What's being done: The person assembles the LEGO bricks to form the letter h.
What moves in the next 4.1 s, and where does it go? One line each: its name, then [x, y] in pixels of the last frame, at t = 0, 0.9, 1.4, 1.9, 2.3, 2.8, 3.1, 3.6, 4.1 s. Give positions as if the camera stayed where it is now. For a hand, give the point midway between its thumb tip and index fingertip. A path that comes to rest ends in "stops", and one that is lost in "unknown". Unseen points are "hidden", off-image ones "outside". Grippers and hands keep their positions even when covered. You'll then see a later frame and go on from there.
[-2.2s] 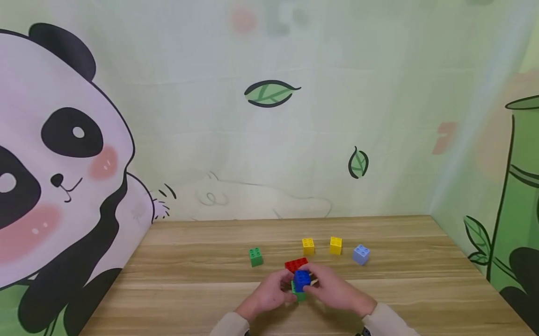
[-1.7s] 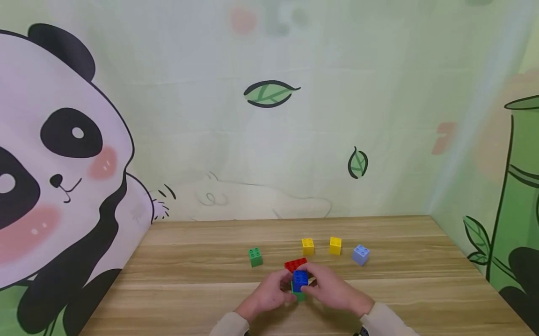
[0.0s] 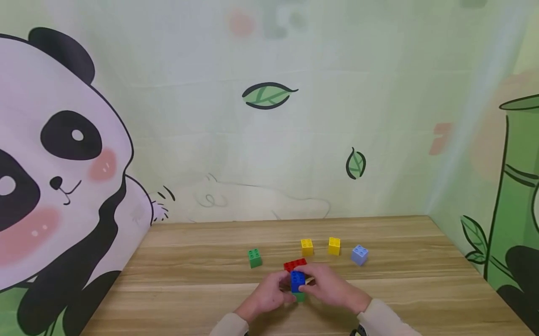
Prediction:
green square brick: [300, 298] [300, 297] [300, 297] [300, 298] [301, 298] [301, 298] [300, 297] [299, 298] [271, 299]
dark blue square brick: [298, 282] [298, 282] [297, 282] [298, 282] [298, 282] [298, 282] [297, 282] [295, 284] [267, 283]
left hand: [294, 281] [294, 282] [294, 282] [294, 281] [293, 282] [293, 282] [293, 283] [292, 282] [267, 283]
right hand: [288, 273] [288, 273] [288, 273] [288, 274] [288, 273] [289, 273] [289, 274] [290, 274] [303, 273]

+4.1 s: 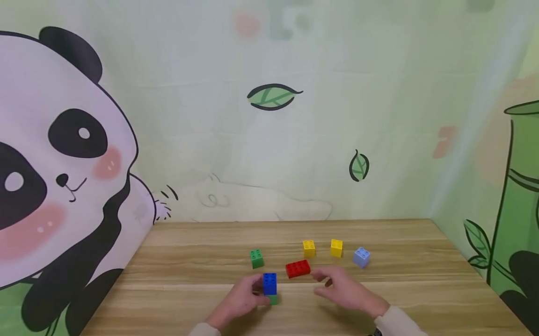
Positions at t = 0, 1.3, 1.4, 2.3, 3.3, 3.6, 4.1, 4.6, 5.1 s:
green square brick: [273, 300] [216, 284] [216, 284] hidden [213, 284] stops
dark blue square brick: [269, 284] [211, 270] stops
green square brick: [257, 259] [257, 259] [257, 259] [257, 259] [256, 258] [256, 258] [259, 262] [258, 269] [258, 276]
light blue square brick: [361, 258] [361, 258] [361, 258] [361, 258] [361, 256] [359, 257] [359, 259] [353, 264] [335, 268]
left hand: [269, 283] [216, 266] [217, 264] [249, 248] [256, 248] [256, 248] [258, 255] [257, 263] [258, 270]
right hand: [305, 274] [331, 267] [332, 267] [346, 249] [347, 247] [345, 247] [345, 249] [338, 255] [322, 261]

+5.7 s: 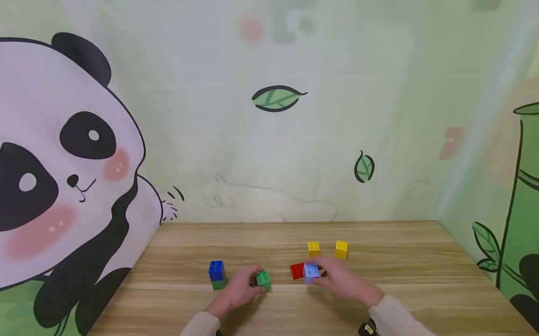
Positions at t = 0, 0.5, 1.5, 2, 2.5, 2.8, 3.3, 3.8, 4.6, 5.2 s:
light blue square brick: [312, 273] [293, 275] [276, 268] [271, 267] stops
right hand: [301, 265] [284, 265] [270, 259] [267, 259] stops

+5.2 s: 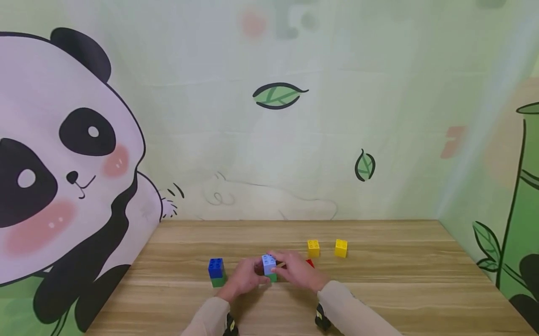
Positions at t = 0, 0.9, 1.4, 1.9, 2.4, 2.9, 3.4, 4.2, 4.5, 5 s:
green square brick: [218, 282] [218, 282] [218, 282] [218, 282] [218, 282] [219, 282] [222, 285] [246, 297] [255, 302] [266, 304]
dark blue square brick: [216, 268] [216, 268] [216, 268] [216, 268] [216, 268] [215, 267] [219, 271] [242, 282] [252, 285] [263, 286]
long red brick: [310, 263] [310, 263] [310, 263] [303, 267] [302, 269] [301, 270] [301, 269] [306, 275] [308, 275] [314, 278]
left hand: [269, 264] [264, 263] [252, 257] [238, 253] [223, 257] [220, 259] [224, 265] [246, 275] [255, 279] [265, 281]
right hand: [265, 254] [274, 254] [293, 255] [300, 259] [298, 259] [297, 259] [297, 261] [304, 264] [305, 265] [309, 269]

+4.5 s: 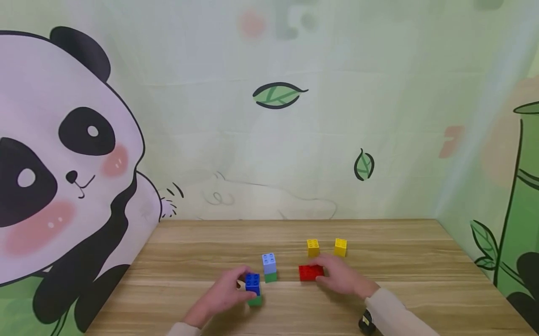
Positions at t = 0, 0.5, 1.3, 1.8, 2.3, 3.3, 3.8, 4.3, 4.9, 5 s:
green square brick: [255, 301] [266, 303] [284, 307] [290, 306] [293, 308] stops
dark blue square brick: [253, 284] [264, 285] [282, 288] [289, 288] [292, 289] [291, 293] [293, 296] stops
long red brick: [311, 273] [315, 275] [321, 278] [321, 277] [315, 281] [307, 284] [303, 284] stops
left hand: [255, 278] [265, 280] [282, 283] [288, 283] stops
right hand: [305, 264] [308, 268] [314, 271] [314, 269] [309, 273] [300, 277] [295, 277] [291, 277] stops

